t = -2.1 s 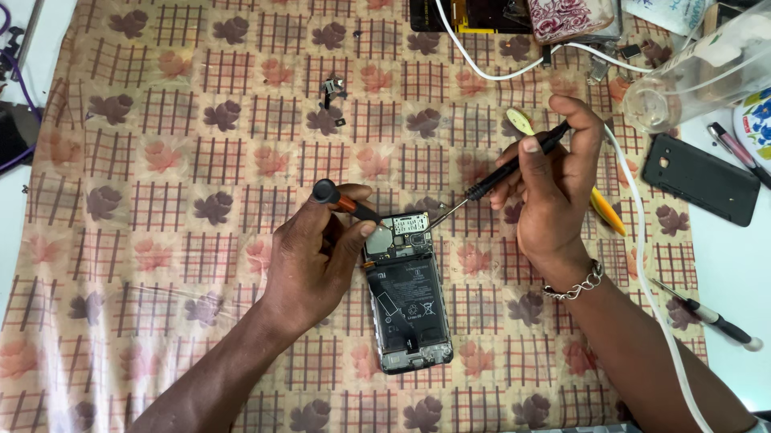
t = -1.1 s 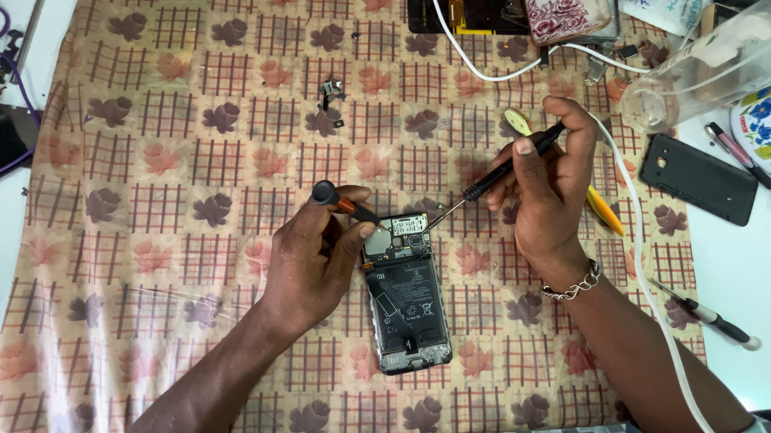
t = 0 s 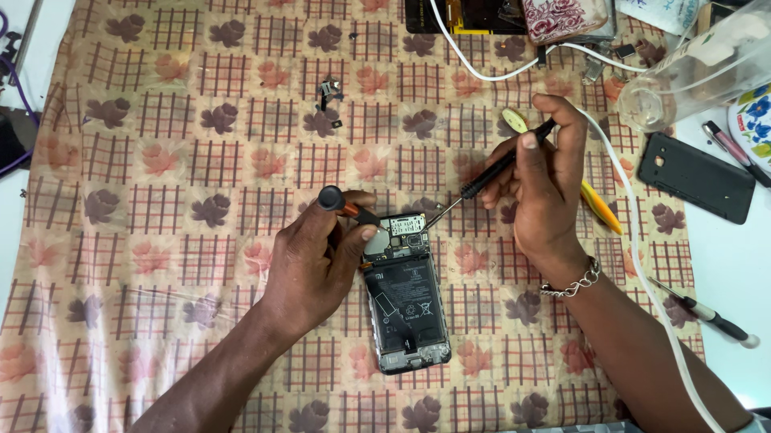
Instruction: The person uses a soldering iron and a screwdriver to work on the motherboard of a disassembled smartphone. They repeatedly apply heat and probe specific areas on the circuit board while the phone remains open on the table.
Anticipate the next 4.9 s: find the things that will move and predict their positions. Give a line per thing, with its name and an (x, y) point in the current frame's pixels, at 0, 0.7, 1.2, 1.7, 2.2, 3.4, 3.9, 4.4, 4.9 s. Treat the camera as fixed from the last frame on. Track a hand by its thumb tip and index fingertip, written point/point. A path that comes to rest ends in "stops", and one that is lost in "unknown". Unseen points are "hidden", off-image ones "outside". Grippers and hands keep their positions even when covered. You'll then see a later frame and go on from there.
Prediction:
left hand: (370, 227)/(363, 199) (368, 230)/(355, 188) (358, 222)/(305, 165) (357, 223)/(311, 161) stops
right hand: (529, 135)/(533, 104) (539, 137)/(543, 115) (534, 140)/(551, 111) (533, 137)/(559, 106) (532, 139)/(557, 109) stops

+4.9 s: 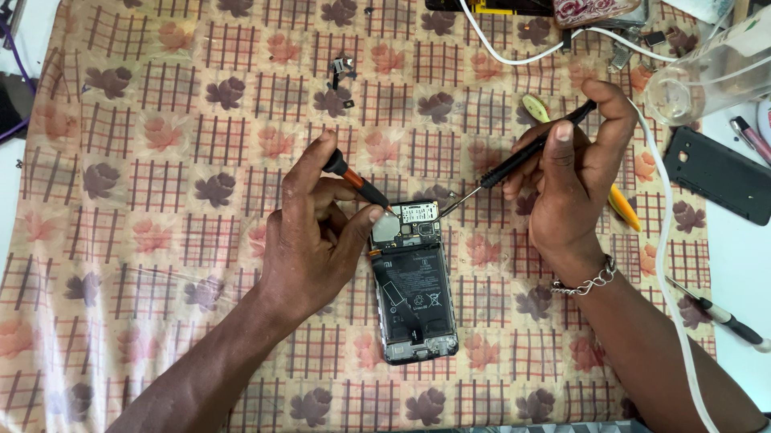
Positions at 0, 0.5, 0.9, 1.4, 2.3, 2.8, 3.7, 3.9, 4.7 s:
right hand: (562, 126)/(583, 98) (561, 124)/(582, 95) (563, 126)/(586, 95) (561, 129)/(585, 99) (560, 128)/(580, 104) (556, 131)/(572, 115) (563, 127)/(567, 121) (561, 131)/(590, 101) (544, 147)/(606, 113)

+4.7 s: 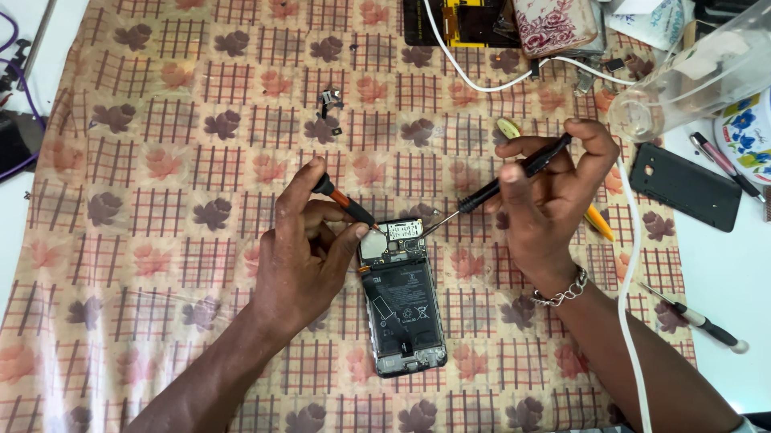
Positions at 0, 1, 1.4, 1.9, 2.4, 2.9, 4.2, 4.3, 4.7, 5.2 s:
black soldering iron with white cord: (499, 184) (506, 217) (502, 219) (504, 218) (504, 211) (504, 210) (500, 200) stops
right hand: (512, 166)/(565, 134) (552, 205)/(579, 178) (526, 211)/(571, 194) (529, 207)/(575, 187) (537, 198)/(574, 178) (536, 196)/(570, 177) (537, 177)/(561, 157) stops

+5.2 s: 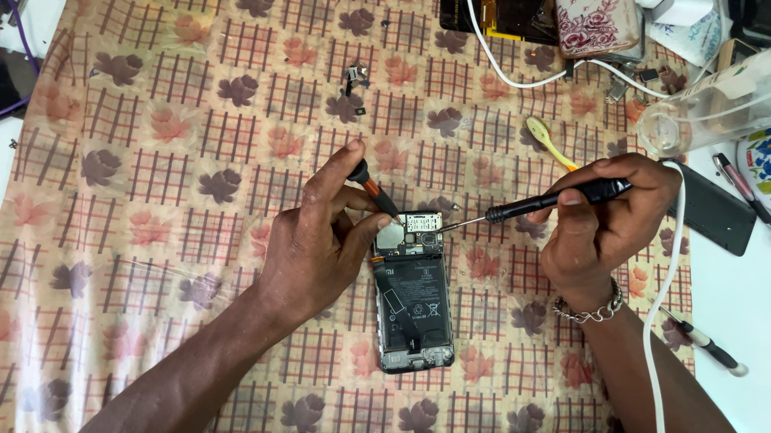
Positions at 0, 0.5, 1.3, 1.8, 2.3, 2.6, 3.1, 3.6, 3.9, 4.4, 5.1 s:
right hand: (578, 185)/(609, 166) (573, 199)/(601, 175) (574, 199)/(606, 174) (576, 194)/(608, 175) (572, 202)/(606, 174) (578, 194)/(609, 174) (576, 195)/(608, 172) (574, 195)/(605, 173) (576, 202)/(608, 174) (578, 210)/(607, 173) (580, 203)/(609, 172)

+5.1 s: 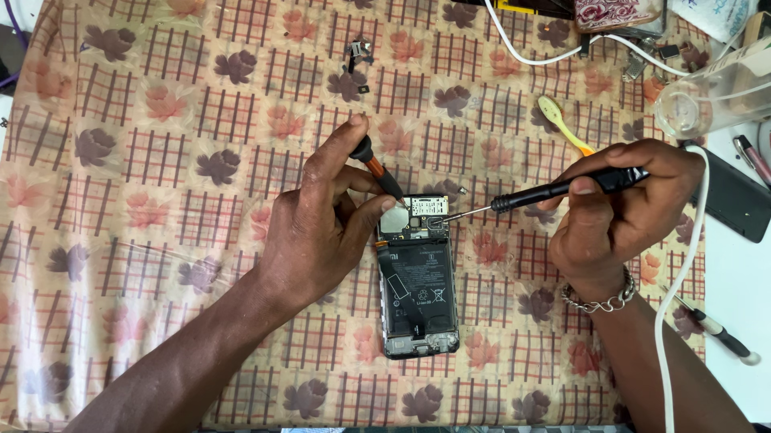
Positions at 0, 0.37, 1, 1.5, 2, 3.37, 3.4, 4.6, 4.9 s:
black soldering iron with white cord: (545, 192) (543, 193) (541, 191) (536, 192) (552, 189) (626, 135) (623, 134) (589, 132) (577, 142)
right hand: (592, 187)/(623, 154) (590, 180)/(621, 154) (590, 177)/(619, 156) (585, 174)/(612, 156) (610, 165)/(629, 145) (640, 148)/(685, 135) (642, 147)/(681, 133) (638, 116)/(634, 106) (623, 129)/(616, 121)

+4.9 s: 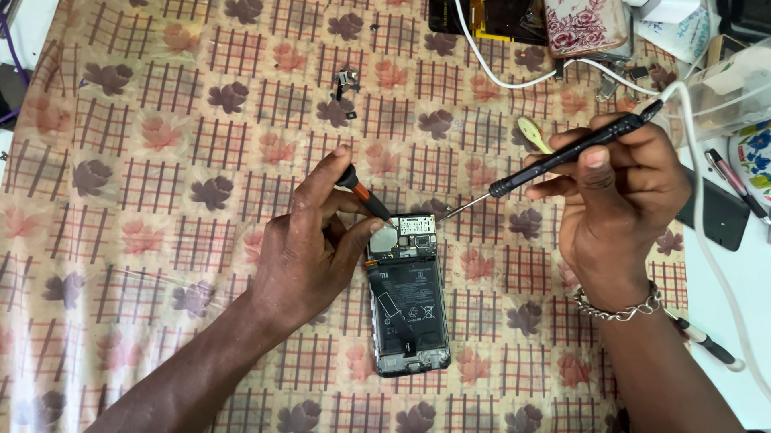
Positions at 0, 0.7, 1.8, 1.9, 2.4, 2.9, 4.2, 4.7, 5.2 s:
black soldering iron with white cord: (554, 160) (546, 165) (544, 170) (544, 170) (543, 175) (543, 178) (540, 177) stops
right hand: (595, 147)/(589, 139) (583, 153)/(575, 149) (580, 159)/(572, 148) (580, 161)/(572, 148) (578, 166)/(573, 150) (578, 172)/(571, 151) (576, 169)/(570, 149) (576, 168)/(570, 149) (573, 164)/(570, 158)

